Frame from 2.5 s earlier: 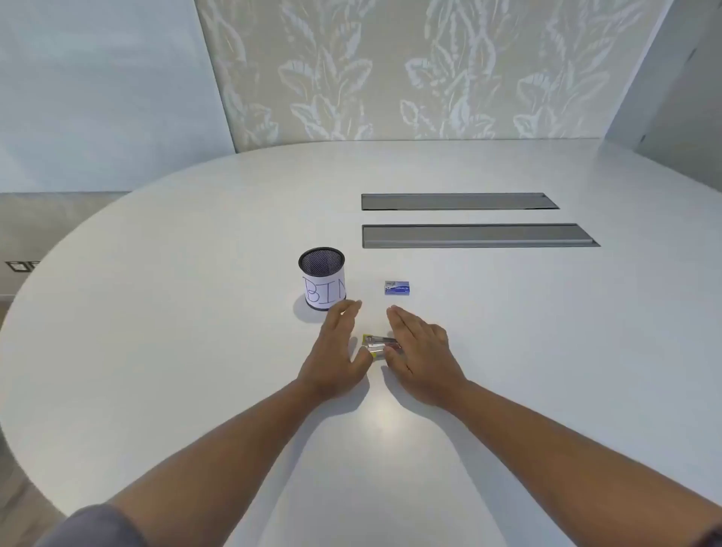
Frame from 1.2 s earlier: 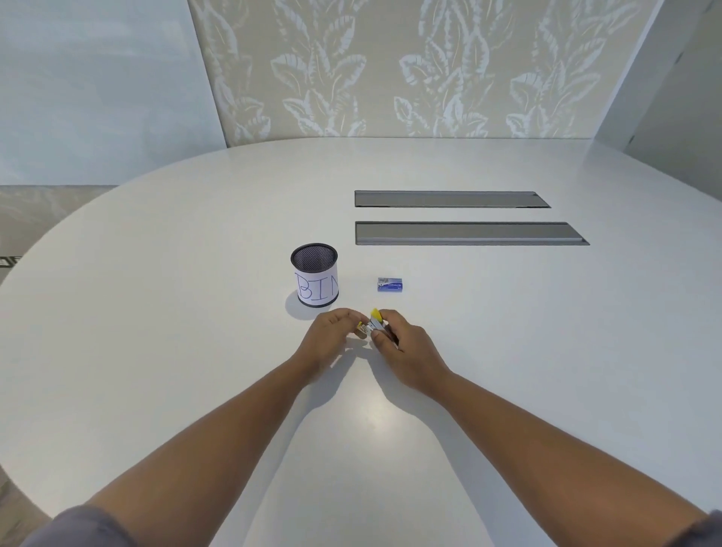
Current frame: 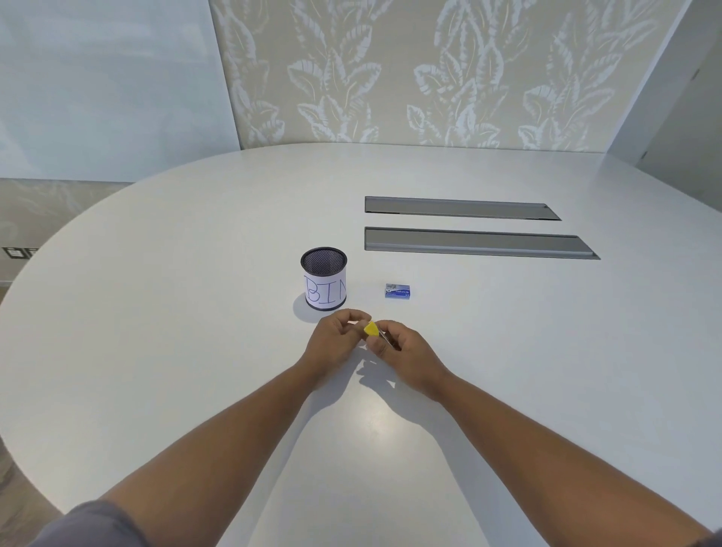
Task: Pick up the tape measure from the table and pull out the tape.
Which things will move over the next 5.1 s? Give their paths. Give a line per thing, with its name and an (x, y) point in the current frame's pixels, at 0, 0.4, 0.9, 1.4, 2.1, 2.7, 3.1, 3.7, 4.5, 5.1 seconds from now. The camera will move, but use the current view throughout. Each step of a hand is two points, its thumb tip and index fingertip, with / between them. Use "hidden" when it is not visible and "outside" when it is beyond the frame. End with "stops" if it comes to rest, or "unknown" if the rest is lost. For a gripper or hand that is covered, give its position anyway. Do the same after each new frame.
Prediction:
left hand: (364, 321)/(371, 324) (364, 333)/(363, 337) (359, 337)/(360, 347) (360, 337)/(361, 346) (354, 333)/(355, 348) (356, 333)/(359, 346) (354, 333)/(357, 345) (355, 333)/(358, 347) (359, 336)/(359, 350) (361, 338)/(362, 350)
right hand: (367, 337)/(366, 334) (364, 338)/(374, 321) (362, 340)/(376, 340) (361, 343)/(374, 330) (363, 341)/(386, 347) (364, 341)/(386, 349) (363, 341)/(377, 334) (366, 344)/(381, 351) (364, 345)/(375, 324) (365, 346)/(383, 350)

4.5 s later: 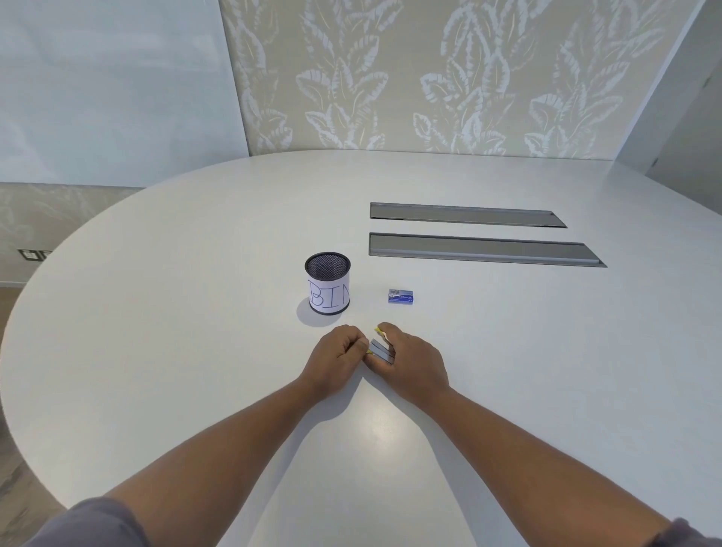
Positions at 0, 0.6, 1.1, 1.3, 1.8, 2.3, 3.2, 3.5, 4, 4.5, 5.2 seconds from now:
left hand: (361, 340)/(361, 354) (363, 343)/(364, 355) (361, 343)/(362, 355) (361, 341)/(362, 353) (375, 355)/(367, 360) (383, 356)/(359, 365) stops
right hand: (366, 349)/(377, 329) (366, 350)/(385, 355) (366, 351)/(379, 349) (364, 349)/(380, 331) (380, 318)/(382, 330) (391, 317)/(372, 323) (391, 318)/(373, 329) stops

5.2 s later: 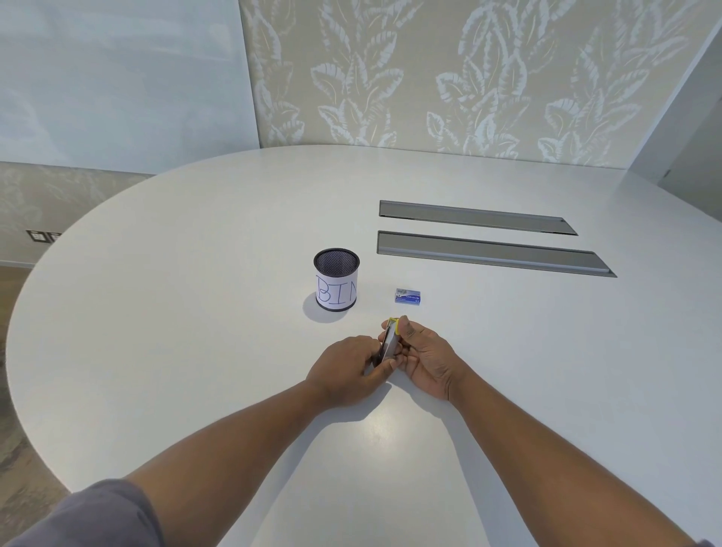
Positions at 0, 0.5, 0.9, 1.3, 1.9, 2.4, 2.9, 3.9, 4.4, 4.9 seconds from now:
left hand: (392, 359)/(368, 366) (390, 356)/(369, 362) (379, 337)/(367, 349) (368, 325)/(372, 312) (368, 346)/(377, 326) (369, 345)/(377, 326) (368, 346)/(376, 334) (362, 329)/(368, 341) (372, 323)/(373, 349) (370, 326)/(366, 353)
right hand: (400, 317)/(381, 327) (388, 330)/(377, 330) (382, 330)/(378, 325) (374, 345)/(375, 330) (376, 349)/(378, 341) (377, 350)/(378, 340) (377, 351)/(377, 343) (382, 340)/(381, 352) (386, 337)/(386, 340) (377, 329)/(391, 348)

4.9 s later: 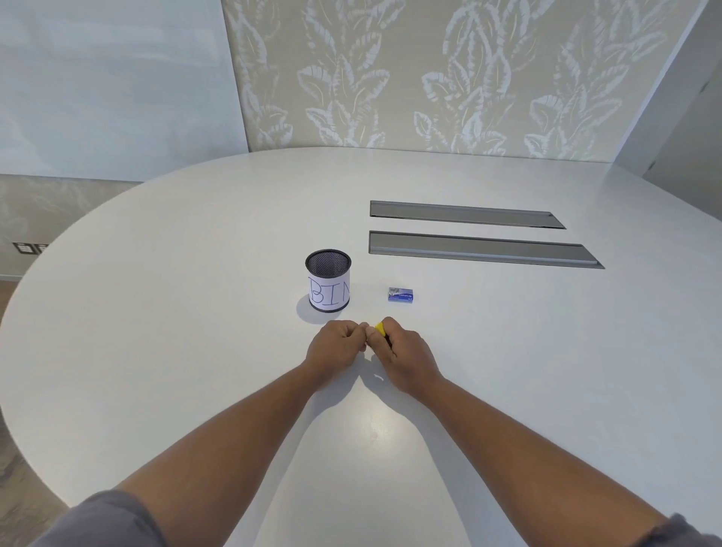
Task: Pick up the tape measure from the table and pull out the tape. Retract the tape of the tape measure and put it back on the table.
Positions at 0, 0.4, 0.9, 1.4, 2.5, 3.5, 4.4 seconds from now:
small yellow and silver stapler: (378, 332) (378, 332) (380, 332) (380, 334) (382, 333) (388, 350) (375, 367)
left hand: (364, 325)/(360, 352) (363, 324)/(356, 351) (363, 326)/(353, 352) (361, 327)/(352, 353) (364, 324)/(352, 353) (364, 330)/(365, 342) (374, 335)/(373, 316)
right hand: (371, 328)/(385, 346) (372, 330)/(386, 347) (372, 330)/(387, 347) (373, 330)/(387, 348) (375, 327)/(389, 347) (395, 331)/(409, 342) (354, 412)/(368, 369)

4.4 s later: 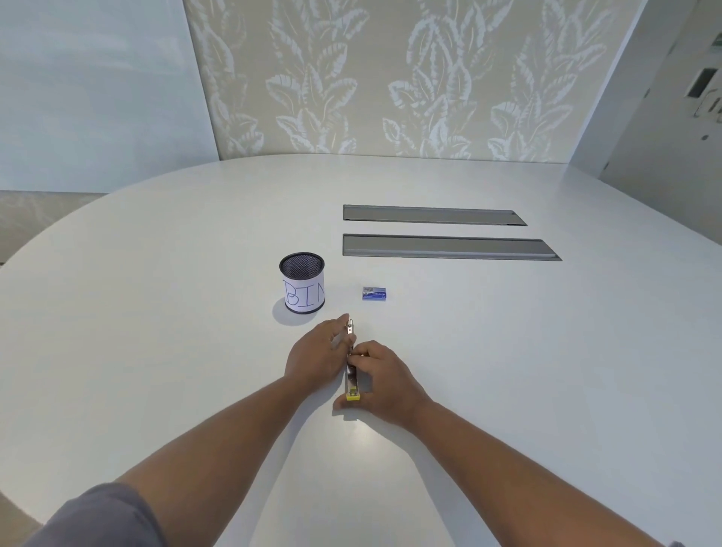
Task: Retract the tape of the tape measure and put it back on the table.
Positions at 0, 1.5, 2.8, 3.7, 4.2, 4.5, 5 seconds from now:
small yellow and silver stapler: (351, 363) (356, 371) (357, 377) (361, 375) (360, 379) stops
left hand: (350, 333)/(348, 314) (353, 336)/(356, 319) (350, 335)/(359, 322) (352, 340)/(359, 324) (353, 343)/(362, 316) (353, 345)/(366, 332) (351, 345)/(366, 326)
right hand: (332, 407)/(345, 366) (358, 349)/(357, 337) (357, 347)/(357, 338) (362, 350)/(362, 341) (365, 351)/(362, 345) (366, 352)/(357, 344) (358, 354)/(359, 338)

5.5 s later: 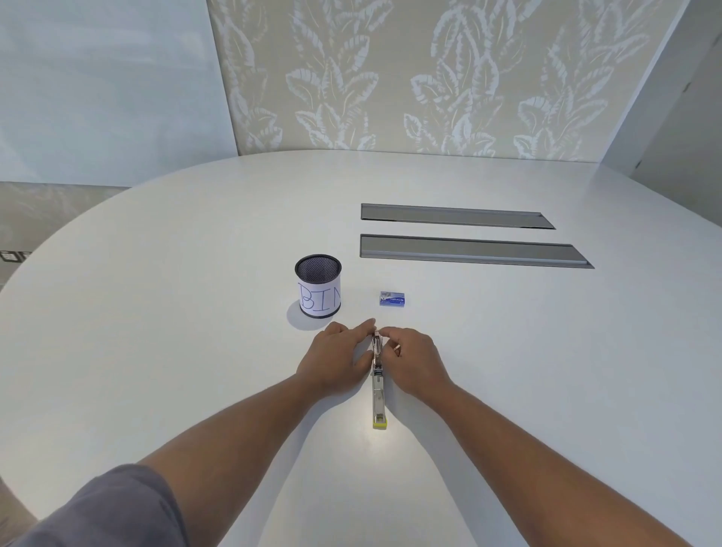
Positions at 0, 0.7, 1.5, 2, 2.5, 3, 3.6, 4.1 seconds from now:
left hand: (368, 351)/(370, 317) (368, 351)/(372, 319) (369, 352)/(372, 320) (369, 352)/(372, 320) (370, 354)/(374, 323) (366, 354)/(375, 323) (367, 354)/(374, 321) (371, 350)/(371, 334)
right hand: (388, 347)/(373, 335) (391, 342)/(382, 349) (382, 336)/(383, 339) (378, 348)/(379, 334) (382, 352)/(380, 348) (383, 352)/(378, 351) (387, 349)/(393, 351) (378, 338)/(378, 344)

